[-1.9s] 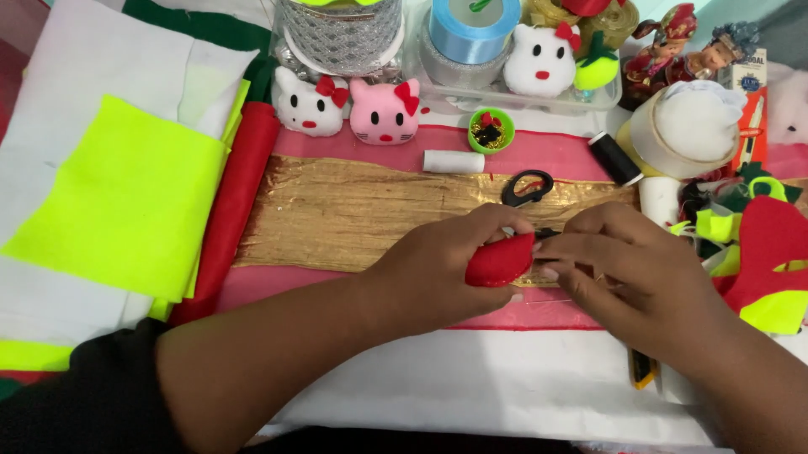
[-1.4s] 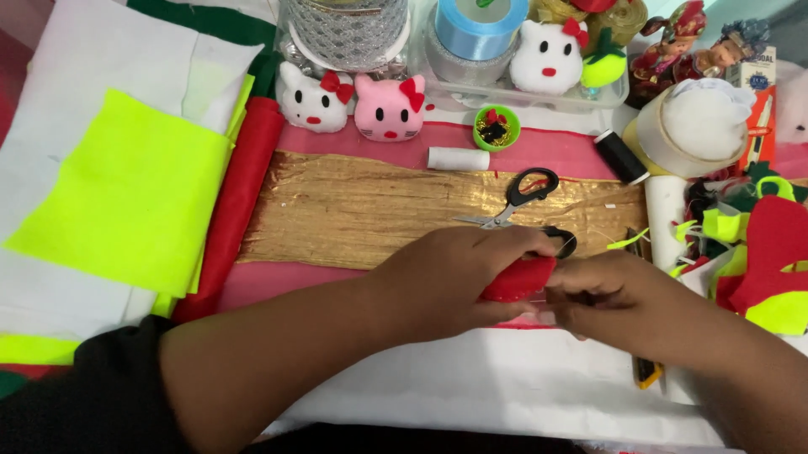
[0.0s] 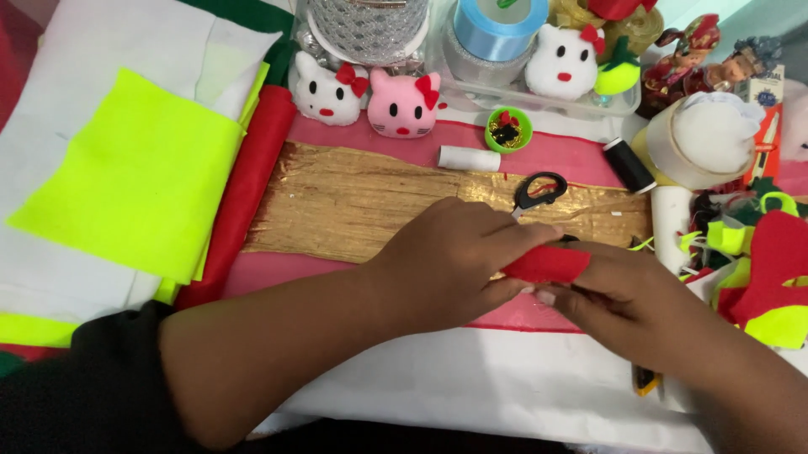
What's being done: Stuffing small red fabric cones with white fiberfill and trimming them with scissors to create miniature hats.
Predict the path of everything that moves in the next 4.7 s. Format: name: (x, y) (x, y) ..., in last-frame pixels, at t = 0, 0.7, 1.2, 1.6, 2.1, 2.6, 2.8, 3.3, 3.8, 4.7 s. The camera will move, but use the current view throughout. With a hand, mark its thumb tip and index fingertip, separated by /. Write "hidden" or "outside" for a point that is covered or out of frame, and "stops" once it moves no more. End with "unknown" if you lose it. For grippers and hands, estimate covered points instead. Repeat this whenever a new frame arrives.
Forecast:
red felt cone: (545, 264) (527, 250) (522, 230) (524, 243) (520, 243) (505, 261) stops
white fiberfill wad: (797, 130) (797, 130) hidden hidden hidden outside (593, 213) (555, 238) (526, 247) (513, 226)
left hand: (531, 283)/(560, 230) (520, 282)/(528, 244) (527, 264)/(526, 226) (518, 268)/(528, 240) (511, 268)/(522, 239) (480, 271)/(529, 207) (546, 269)/(564, 161) (516, 264)/(557, 215) (502, 268)/(508, 253) (489, 244)/(507, 221)
right hand: (544, 298)/(519, 279) (762, 149)/(743, 130) (699, 132)/(718, 112) (749, 105)/(776, 97) (794, 125)/outside outside/(803, 147) (608, 212)/(593, 200) (579, 241)/(578, 232) (553, 269)/(543, 248) (762, 163)/(755, 166)

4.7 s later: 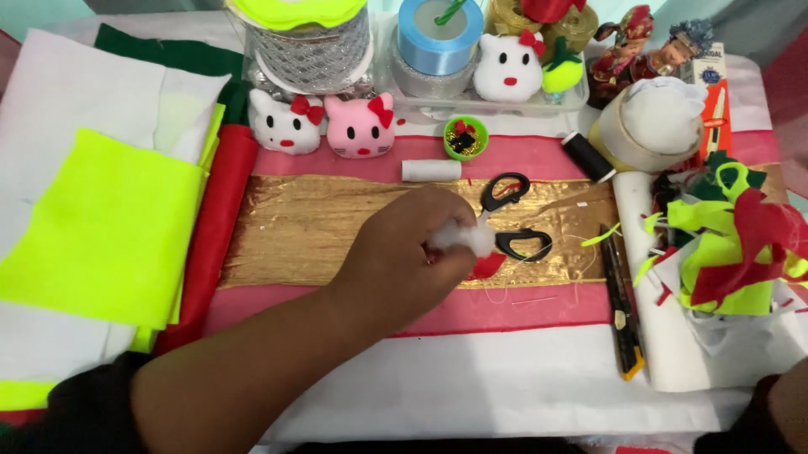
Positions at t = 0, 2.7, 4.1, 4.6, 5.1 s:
white fiberfill wad: (463, 238) (487, 241) (521, 236) (548, 211) (476, 237)
left hand: (457, 253)/(471, 229) (459, 253)/(486, 235) (481, 250)/(497, 229) (492, 243)/(490, 228) (482, 240)/(450, 248)
right hand: (718, 139)/(712, 142) (677, 201)/(677, 175) (546, 240)/(523, 212) (581, 196)/(588, 187) (635, 141)/(642, 126)

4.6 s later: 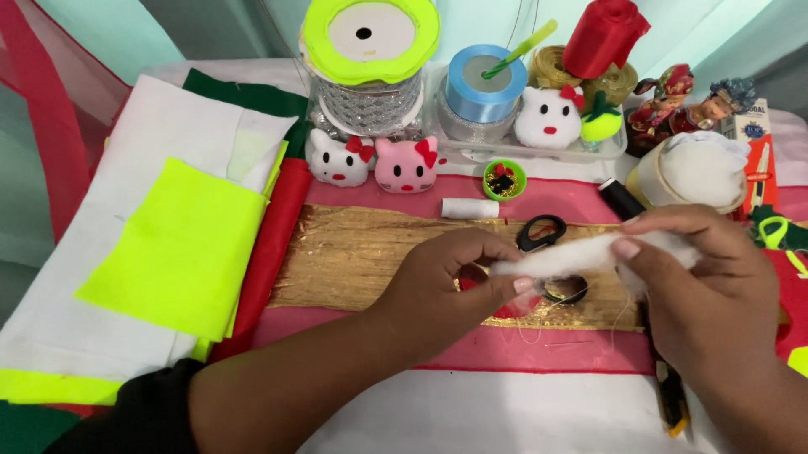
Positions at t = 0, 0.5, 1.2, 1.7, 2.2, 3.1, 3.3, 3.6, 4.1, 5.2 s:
red felt cone: (511, 304) (511, 304) (511, 304) (513, 303) (515, 301) (511, 291) (518, 287) (516, 286) (520, 299) (535, 266)
white fiberfill wad: (581, 257) (510, 278) (511, 264) (526, 293) (627, 263) (562, 284) (554, 277) (551, 287) (558, 285) hidden
small white fiberfill tuft: hidden (688, 205) (587, 225) (579, 232) stops
left hand: (525, 284)/(524, 269) (516, 281)/(485, 287) (505, 271)/(521, 259) (513, 298)/(508, 281) (504, 309)/(540, 274) (543, 327)/(552, 265) (528, 288)/(549, 255) (522, 283)/(544, 257) (528, 304)/(547, 280) (522, 283)/(528, 242)
right hand: (614, 244)/(622, 236) (669, 196)/(677, 182) (615, 262)/(576, 224) (540, 321)/(540, 303) (595, 268)/(609, 261) (572, 286)/(565, 263) (568, 289)/(559, 267) (544, 314)/(532, 274) (555, 295)/(563, 276) (553, 300)/(520, 281)

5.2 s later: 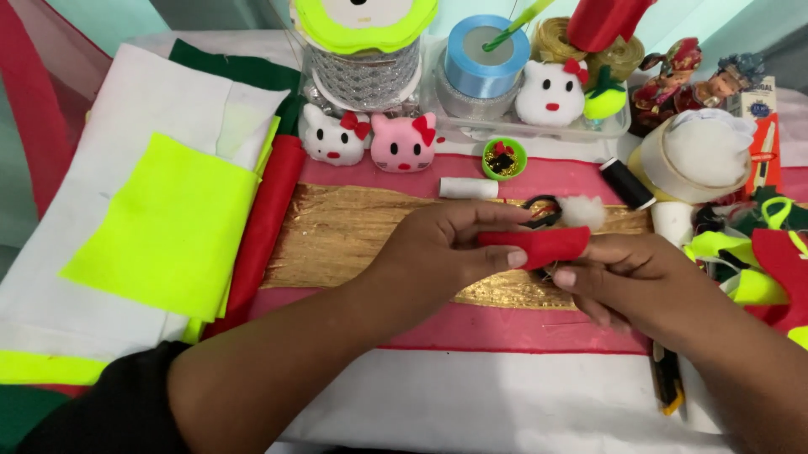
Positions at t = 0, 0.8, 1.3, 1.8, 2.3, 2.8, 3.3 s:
red felt cone: (537, 246) (533, 257) (553, 260) (525, 205) (513, 323) (510, 422) (524, 235)
black-handled scissors: (540, 217) (540, 217) (540, 217) (540, 217) (540, 217) (540, 217) (553, 269)
left hand: (524, 261)/(531, 221) (524, 276)/(538, 216) (547, 299)/(561, 232) (511, 232)/(505, 204) (498, 303)/(516, 296) (502, 411)/(532, 431) (516, 249)/(522, 228)
right hand: (555, 280)/(522, 261) (559, 292)/(527, 281) (564, 283)/(570, 318) (597, 236)/(579, 210) (593, 232)/(563, 209) (638, 206)/(611, 198) (566, 270)/(552, 206)

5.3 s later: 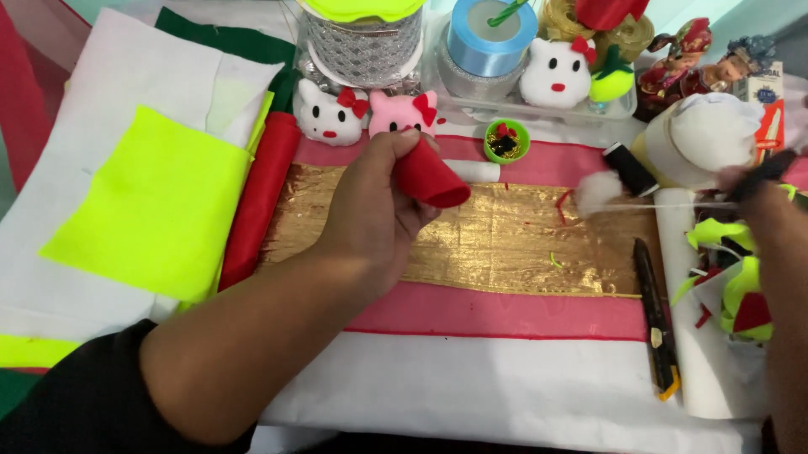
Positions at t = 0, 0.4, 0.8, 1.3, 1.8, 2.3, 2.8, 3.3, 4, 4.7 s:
red felt cone: (429, 174) (413, 166) (400, 154) (479, 173) (545, 217) (548, 240) (534, 200) (544, 225) (540, 207) (540, 201)
black-handled scissors: hidden hidden hidden (584, 261) (603, 264) (592, 274) (594, 248) (593, 261) (595, 252) (594, 247)
left hand: (410, 137)/(419, 138) (391, 128)/(397, 131) (379, 123)/(387, 127) (440, 138)/(452, 148) (526, 208)/(535, 204) (541, 238)/(544, 220) (522, 207)/(534, 197) (534, 227)/(534, 226) (513, 193)/(526, 190) (516, 205)/(523, 176)

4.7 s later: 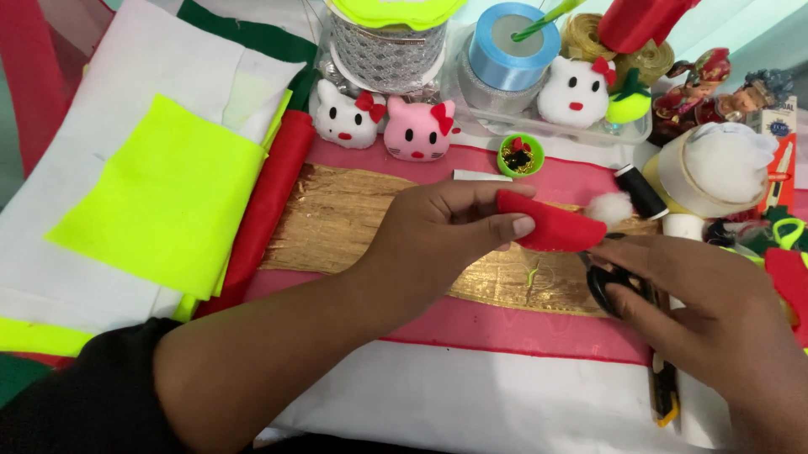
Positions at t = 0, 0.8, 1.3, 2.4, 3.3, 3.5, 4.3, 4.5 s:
red felt cone: (552, 223) (565, 247) (559, 240) (540, 233) (538, 219) (504, 193) (529, 234) (530, 226)
black-handled scissors: (603, 274) (595, 294) (593, 285) (603, 281) (606, 257) (633, 223) (565, 271) (565, 271)
small white fiberfill tuft: (610, 208) (610, 208) (610, 208) (610, 208) (610, 208) (610, 208) (611, 220) (600, 233)
left hand: (528, 226)/(536, 197) (546, 253)/(548, 232) (544, 249)/(547, 236) (517, 216)/(524, 203) (518, 217)/(520, 203) (486, 186)/(494, 166) (512, 217)/(512, 182) (508, 214)/(506, 190)
right hand: (612, 290)/(598, 251) (598, 304)/(592, 272) (597, 297)/(586, 265) (615, 297)/(589, 254) (616, 276)/(597, 238) (649, 257)/(639, 204) (607, 245)/(595, 214) (606, 245)/(599, 216)

